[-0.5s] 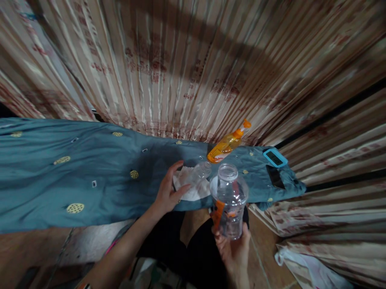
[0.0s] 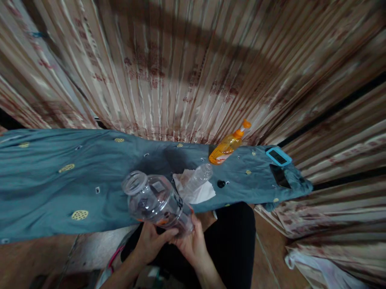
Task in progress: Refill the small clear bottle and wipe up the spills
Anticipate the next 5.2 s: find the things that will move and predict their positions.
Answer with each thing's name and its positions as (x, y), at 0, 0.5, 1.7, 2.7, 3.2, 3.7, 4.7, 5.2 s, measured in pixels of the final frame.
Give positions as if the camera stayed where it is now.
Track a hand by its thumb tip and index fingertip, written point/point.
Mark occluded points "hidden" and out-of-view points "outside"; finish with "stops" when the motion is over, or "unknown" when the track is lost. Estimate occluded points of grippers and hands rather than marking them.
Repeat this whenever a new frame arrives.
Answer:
large clear bottle with orange label: (160, 205) hidden (151, 174) stops
small black cap: (221, 184) (221, 184) (225, 170) (208, 167) stops
right hand: (194, 212)/(180, 204) (214, 200)/(217, 193) (223, 176)/(223, 165) (209, 172)/(208, 168) (204, 170)/(210, 168) (203, 173)/(208, 166) (204, 170)/(210, 168) (206, 173)/(207, 169)

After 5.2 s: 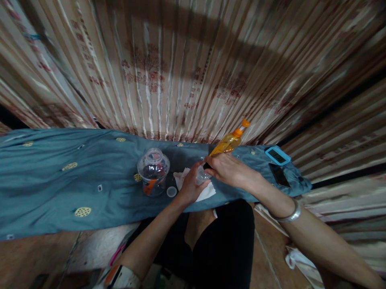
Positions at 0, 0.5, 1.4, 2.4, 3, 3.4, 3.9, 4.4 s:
large clear bottle with orange label: (154, 173) (154, 173) (154, 173) (155, 172) (166, 177) (168, 178) (167, 178) (165, 177)
white bottle cap: (171, 192) (171, 192) (171, 192) (181, 179) (179, 170) (177, 171) (173, 167) (173, 166)
left hand: (208, 180)/(203, 163) (208, 180)/(203, 163) (171, 215)/(172, 203) (164, 184)/(148, 165) (171, 188)/(159, 168) stops
right hand: (206, 170)/(207, 166) (206, 171)/(205, 164) (187, 209)/(188, 195) (175, 185)/(181, 167) (179, 180)/(176, 159) (180, 179)/(175, 170) (174, 177)/(182, 171) (171, 175)/(183, 167)

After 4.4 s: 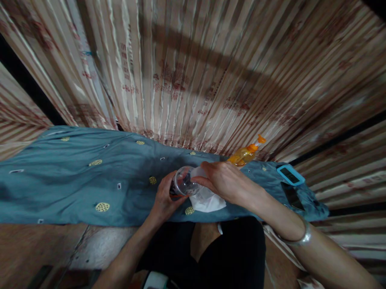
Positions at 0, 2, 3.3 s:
large clear bottle with orange label: (183, 182) (156, 152) (157, 153)
small clear bottle: (220, 185) (220, 185) (212, 181)
small black cap: (225, 176) (225, 176) (216, 172)
white bottle cap: (197, 173) (157, 133) (157, 132)
white paper tissue: (207, 200) (207, 200) (230, 201)
left hand: (187, 194)/(178, 174) (165, 164)/(147, 148) (207, 192)/(202, 179)
right hand: (194, 181)/(203, 175) (223, 214)/(230, 199) (239, 198)/(232, 196)

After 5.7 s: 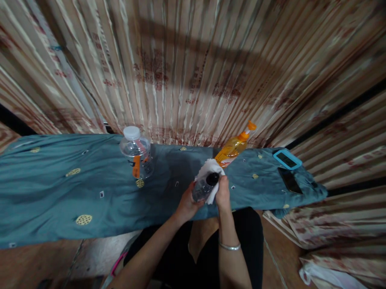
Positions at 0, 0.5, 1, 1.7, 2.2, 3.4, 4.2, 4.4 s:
small clear bottle: (203, 188) (206, 185) (205, 185) (203, 184) (198, 180) (209, 176) (216, 176) (212, 177)
small black cap: (213, 178) (212, 177) (213, 174) (211, 172) (198, 168) (216, 167) (224, 165) (222, 165)
white paper tissue: (211, 173) (217, 178) (209, 199) (207, 195) (207, 178) (223, 175) (219, 187) (219, 187)
right hand: (217, 172)/(209, 174) (219, 182)/(211, 175) (217, 175)/(208, 179) (214, 175)/(207, 176) (208, 179)/(202, 177) (209, 179)/(211, 173) (207, 185)/(211, 180) (207, 187)/(211, 181)

